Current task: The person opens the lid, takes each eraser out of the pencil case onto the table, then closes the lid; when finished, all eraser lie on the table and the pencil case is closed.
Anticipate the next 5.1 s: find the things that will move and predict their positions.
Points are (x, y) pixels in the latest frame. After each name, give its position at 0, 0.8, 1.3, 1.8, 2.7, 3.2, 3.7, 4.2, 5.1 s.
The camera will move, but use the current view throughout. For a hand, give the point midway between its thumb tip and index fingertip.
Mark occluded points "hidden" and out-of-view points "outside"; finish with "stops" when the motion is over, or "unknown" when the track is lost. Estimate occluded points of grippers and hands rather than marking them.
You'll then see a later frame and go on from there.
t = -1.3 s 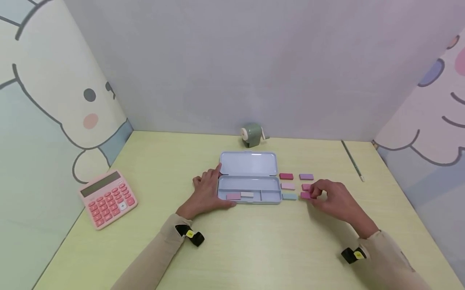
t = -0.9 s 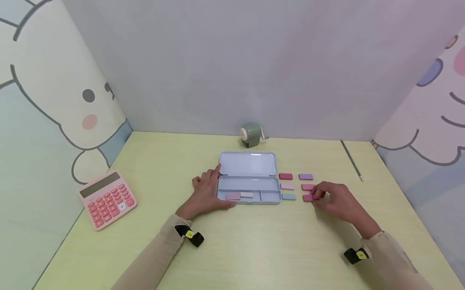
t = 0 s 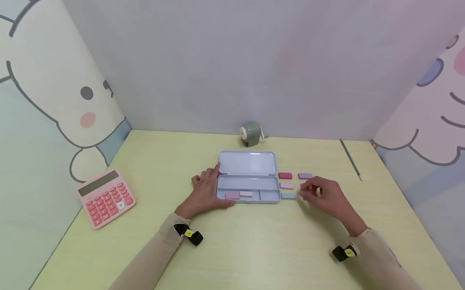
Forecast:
white eraser: (246, 193) (246, 193) (246, 194) (245, 193) (247, 191) (264, 187) (285, 186) (291, 195) (290, 205)
right hand: (303, 195) (259, 196) (252, 197) (249, 198) (253, 196) (269, 189) (290, 189) (298, 198) (295, 209)

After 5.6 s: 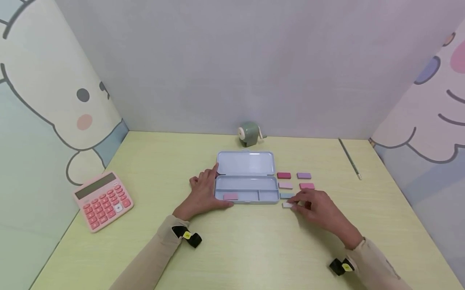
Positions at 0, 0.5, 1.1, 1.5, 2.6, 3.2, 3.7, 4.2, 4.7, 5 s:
light pink eraser: (230, 197) (230, 197) (230, 197) (230, 197) (231, 197) (233, 196) (234, 196) (235, 195) (255, 192) (274, 192)
right hand: (294, 208) (281, 197) (249, 194) (235, 197) (233, 199) (235, 197) (238, 196) (236, 197) (257, 194) (276, 194)

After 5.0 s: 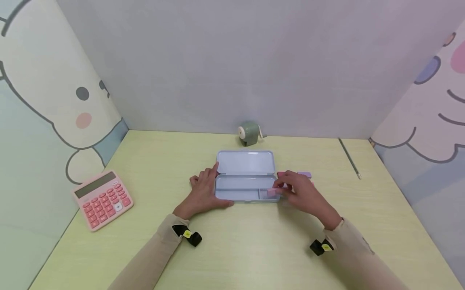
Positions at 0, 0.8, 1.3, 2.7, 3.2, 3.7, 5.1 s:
light pink eraser: (274, 192) (308, 201) stops
light blue pencil case lid: (246, 163) (246, 163) (246, 163) (246, 163) (246, 163) (246, 162) (247, 176)
right hand: (277, 193) (312, 202) (316, 206) (296, 174) (278, 161) (273, 158) (274, 174)

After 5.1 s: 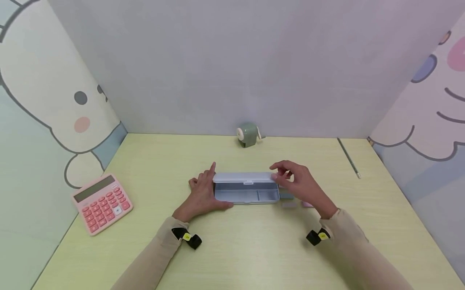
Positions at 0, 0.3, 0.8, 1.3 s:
light blue pencil case lid: (246, 177) (246, 185) stops
right hand: (273, 175) (271, 187) (269, 193) (269, 194)

